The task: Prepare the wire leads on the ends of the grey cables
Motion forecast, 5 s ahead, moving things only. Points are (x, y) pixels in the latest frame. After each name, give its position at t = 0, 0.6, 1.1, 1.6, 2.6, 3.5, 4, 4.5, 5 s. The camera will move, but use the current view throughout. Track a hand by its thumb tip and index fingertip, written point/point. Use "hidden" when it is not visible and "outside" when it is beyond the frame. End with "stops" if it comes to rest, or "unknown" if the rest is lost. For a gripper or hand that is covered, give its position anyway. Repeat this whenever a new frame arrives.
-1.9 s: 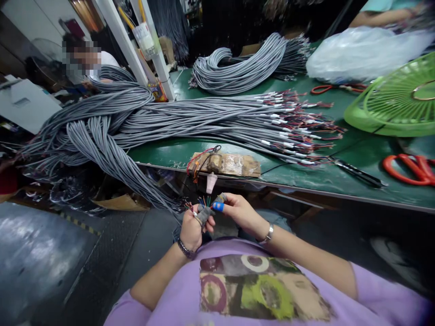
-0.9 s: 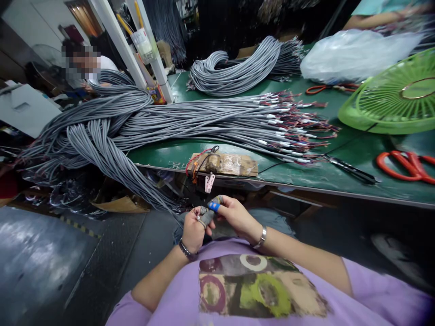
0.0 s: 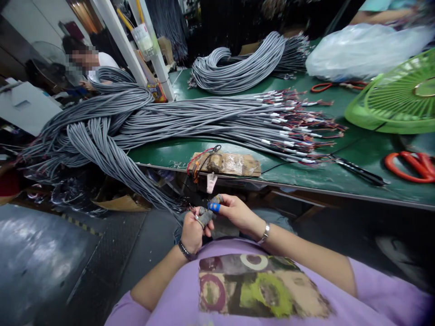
grey cable ends with coloured wire leads: (203, 209) (202, 205) (200, 205) (201, 206) (204, 207) (202, 200) stops
left hand: (212, 210)/(211, 222) (207, 207)/(207, 217) (205, 208)/(206, 216) (206, 208)/(207, 217) (209, 210)/(209, 220) (209, 202)/(207, 209) (210, 200)/(209, 206) (212, 201)/(210, 206) (211, 203)/(208, 212)
right hand: (209, 206)/(213, 208) (212, 208)/(217, 211) (211, 218)/(216, 218) (212, 212)/(217, 213) (211, 214)/(216, 213) (211, 172)/(209, 184) (215, 173)/(207, 184) (216, 170)/(208, 181) (212, 178)/(209, 186)

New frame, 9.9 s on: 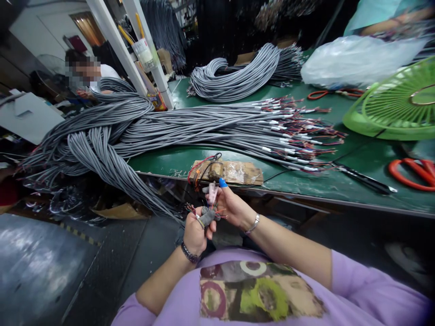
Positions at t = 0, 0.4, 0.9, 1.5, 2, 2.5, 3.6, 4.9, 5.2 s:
grey cable ends with coloured wire leads: (205, 210) (205, 212) (205, 209) (205, 213) (205, 208) (206, 213) (203, 210) (206, 218) (210, 219)
left hand: (213, 210)/(213, 221) (212, 212)/(214, 223) (212, 208)/(215, 218) (211, 213)/(213, 224) (210, 207)/(213, 215) (212, 213)/(214, 222) (209, 208)/(211, 218) (213, 217)/(214, 226) (223, 222)/(220, 233)
right hand: (219, 178)/(208, 191) (214, 186)/(210, 192) (214, 184)/(209, 190) (212, 187)/(211, 193) (214, 185)/(209, 191) (218, 182)/(209, 192) (214, 181)/(209, 190) (225, 207)/(222, 211) (218, 216)/(221, 220)

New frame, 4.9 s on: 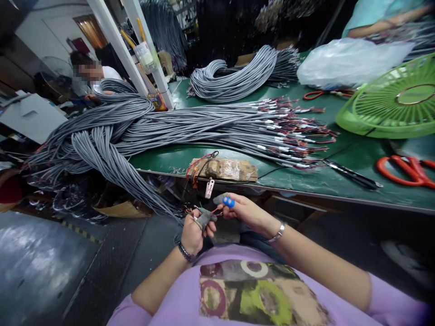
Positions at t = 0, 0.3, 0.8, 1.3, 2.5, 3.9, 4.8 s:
grey cable ends with coloured wire leads: (203, 212) (207, 213) (204, 209) (205, 213) (201, 203) stops
left hand: (210, 211)/(210, 220) (218, 215)/(216, 226) (209, 212)/(212, 219) (214, 217)/(213, 228) (206, 206)/(211, 214) (208, 205)/(213, 214) (210, 204)/(214, 213)
right hand: (220, 201)/(219, 206) (213, 209)/(217, 214) (221, 201)/(220, 199) (207, 210)/(215, 214) (212, 179)/(209, 189) (211, 182)/(208, 190) (212, 180)/(208, 186)

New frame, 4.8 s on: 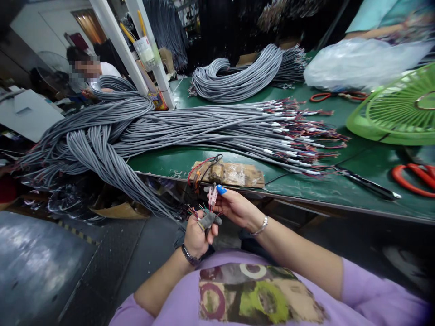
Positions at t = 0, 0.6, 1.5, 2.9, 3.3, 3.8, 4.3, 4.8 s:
grey cable ends with coloured wire leads: (205, 211) (203, 210) (205, 216) (207, 221) (204, 219) (205, 219) (200, 212) (203, 211)
left hand: (214, 213)/(218, 221) (208, 212)/(216, 219) (212, 219)/(214, 230) (217, 225)/(219, 233) (212, 221)/(214, 228) (212, 220)/(215, 230) (207, 213)/(213, 221) (211, 211)/(218, 219)
right hand: (216, 186)/(211, 193) (218, 186)/(212, 195) (216, 199)/(212, 211) (216, 221)/(219, 223) (221, 208)/(221, 215) (211, 215)/(216, 219) (226, 187)/(220, 199) (219, 184)/(212, 199)

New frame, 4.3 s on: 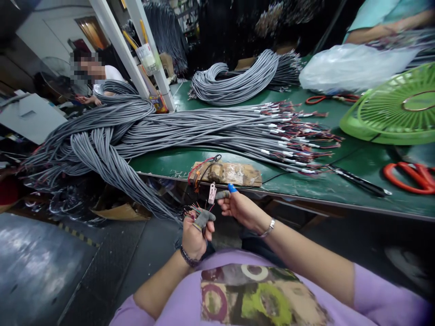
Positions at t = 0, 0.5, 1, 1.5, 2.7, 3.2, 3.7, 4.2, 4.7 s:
right hand: (224, 185)/(219, 198) (218, 183)/(212, 197) (218, 179)/(208, 191) (213, 186)/(211, 195) (217, 201)/(214, 211) (213, 212)/(218, 216) (213, 184)/(207, 192) (214, 183)/(208, 192) (217, 184)/(212, 196)

